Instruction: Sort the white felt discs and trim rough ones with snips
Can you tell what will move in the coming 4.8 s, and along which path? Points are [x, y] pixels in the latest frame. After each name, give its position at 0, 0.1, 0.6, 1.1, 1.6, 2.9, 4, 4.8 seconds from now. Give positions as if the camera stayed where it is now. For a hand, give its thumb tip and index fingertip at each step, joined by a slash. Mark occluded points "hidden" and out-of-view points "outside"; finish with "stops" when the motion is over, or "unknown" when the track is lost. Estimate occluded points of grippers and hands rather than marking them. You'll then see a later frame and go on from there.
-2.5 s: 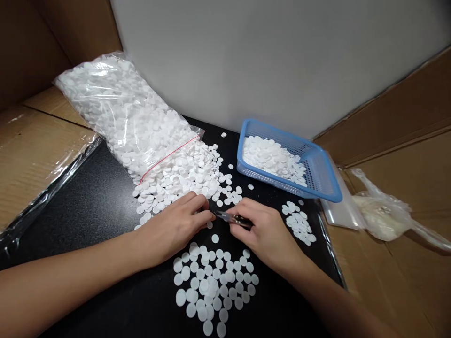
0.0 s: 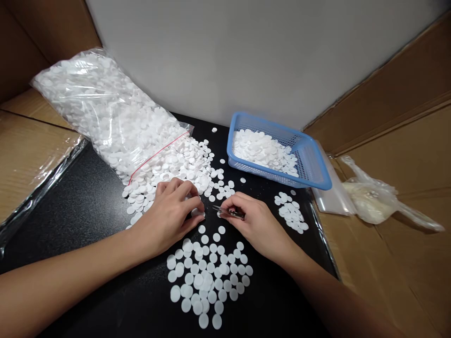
small metal snips: [230, 212] [231, 218] [230, 222] [222, 218] [234, 205] [247, 217] [223, 231] [224, 233]
left hand: [201, 215]/[202, 215] [202, 217]/[204, 221] [187, 203]/[196, 208] [186, 213]/[195, 224] [202, 222]/[200, 218] [219, 222]/[214, 221] [220, 227]/[216, 227] [220, 230]/[217, 228]
right hand: [224, 213]/[222, 217] [221, 219]/[222, 224] [219, 223]/[215, 229] [215, 218]/[205, 223] [219, 206]/[225, 214] [233, 216]/[231, 216] [228, 228]/[209, 210] [228, 228]/[211, 213]

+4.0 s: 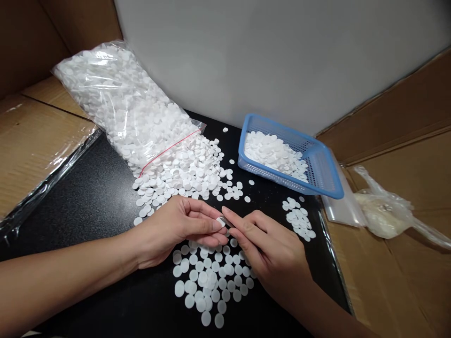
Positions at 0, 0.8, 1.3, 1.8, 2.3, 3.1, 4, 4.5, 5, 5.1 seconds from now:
small metal snips: [233, 228] [234, 230] [270, 206] [243, 233] [244, 233] [239, 223] [234, 233] stops
white felt disc: hidden hidden hidden hidden hidden [222, 220] [221, 228] stops
left hand: [232, 224]/[226, 224] [232, 227]/[227, 225] [222, 249]/[221, 257] [210, 242]/[214, 246] [218, 214]/[213, 229] [230, 219]/[227, 218] [230, 232]/[230, 228] [229, 233]/[231, 232] [222, 233]/[234, 230] [222, 233]/[234, 231]
right hand: [237, 226]/[219, 206] [238, 226]/[221, 210] [257, 205]/[254, 203] [235, 238]/[240, 240] [237, 237]/[241, 240] [243, 224]/[227, 200] [240, 230]/[220, 212] stops

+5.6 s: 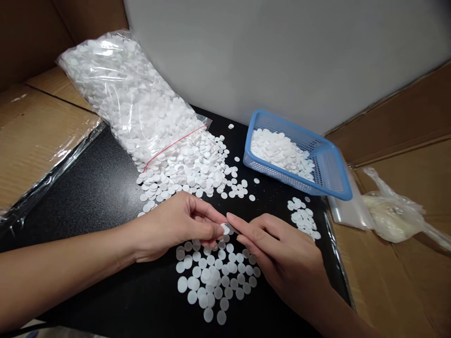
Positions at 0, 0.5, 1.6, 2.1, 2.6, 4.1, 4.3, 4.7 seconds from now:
small metal snips: [238, 233] [238, 234] [245, 218] [223, 220] [223, 213] [243, 207] [245, 201] [233, 207]
left hand: [227, 232]/[238, 231] [229, 232]/[237, 234] [199, 216]/[204, 221] [194, 221]/[192, 228] [191, 199]/[193, 204] [189, 198]/[194, 206] [189, 206]/[197, 217] [188, 207]/[198, 216]
right hand: [244, 231]/[226, 213] [245, 232]/[225, 216] [235, 216]/[225, 223] [213, 221]/[216, 227] [213, 213]/[211, 218] [233, 209]/[226, 212] [231, 200]/[222, 207] [223, 206]/[215, 215]

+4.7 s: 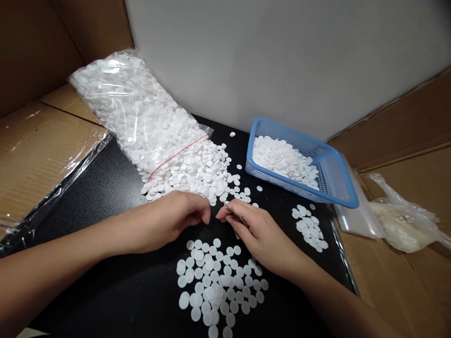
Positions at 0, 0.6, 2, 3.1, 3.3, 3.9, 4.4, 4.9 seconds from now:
small metal snips: [237, 217] [219, 214] [243, 200] [253, 224] [255, 223] [253, 221] [249, 221] [257, 230]
left hand: [192, 217]/[202, 227] [163, 223]/[174, 231] [196, 203]/[204, 212] [199, 199]/[212, 206] [201, 206]/[217, 213] [203, 222]/[210, 228] [202, 222]/[216, 230] [240, 240]/[228, 232]
right hand: [227, 217]/[219, 225] [208, 223]/[214, 225] [230, 205]/[231, 207] [240, 225]/[238, 228] [242, 220]/[238, 225] [241, 223]/[238, 223] [237, 225]/[240, 227] [229, 232]/[237, 229]

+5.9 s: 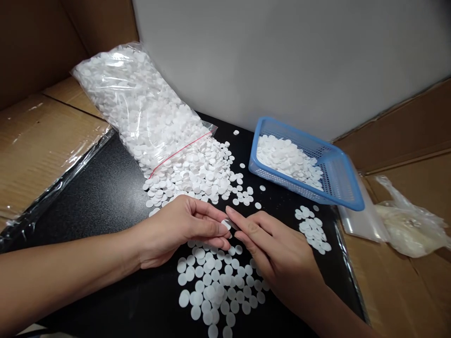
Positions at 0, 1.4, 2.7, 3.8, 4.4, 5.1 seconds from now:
small metal snips: [238, 228] [258, 220] [262, 217] [261, 224] [258, 234] [249, 228]
left hand: [236, 228]/[233, 226] [203, 224]/[224, 228] [221, 231]/[228, 242] [217, 211]/[224, 216] [219, 214]/[223, 220] [218, 221]/[226, 223]
right hand: [241, 229]/[223, 208] [242, 215]/[243, 225] [251, 221]/[253, 222] [252, 227]/[257, 230] [244, 235]/[249, 240] [241, 238]/[245, 235]

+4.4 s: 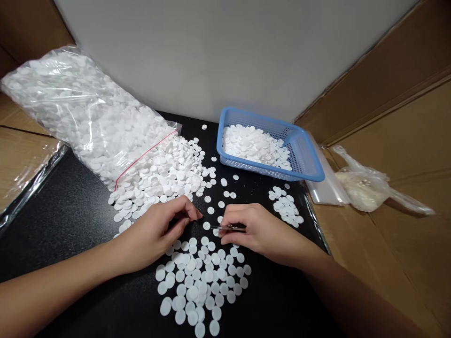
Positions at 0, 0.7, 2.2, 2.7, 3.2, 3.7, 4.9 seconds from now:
small metal snips: [231, 228] [225, 224] [224, 223] [234, 213] [262, 191] [228, 211] [230, 216]
left hand: [190, 218]/[196, 222] [190, 225]/[198, 226] [203, 234]/[204, 230] [207, 225]/[197, 238] [190, 238]/[176, 245] [190, 232]/[209, 230] [191, 239]/[204, 230]
right hand: [219, 232]/[223, 237] [218, 235]/[221, 231] [217, 233]/[218, 235] [210, 222]/[217, 218] [256, 198]/[253, 203] [214, 218]/[213, 221] [214, 220]/[215, 226]

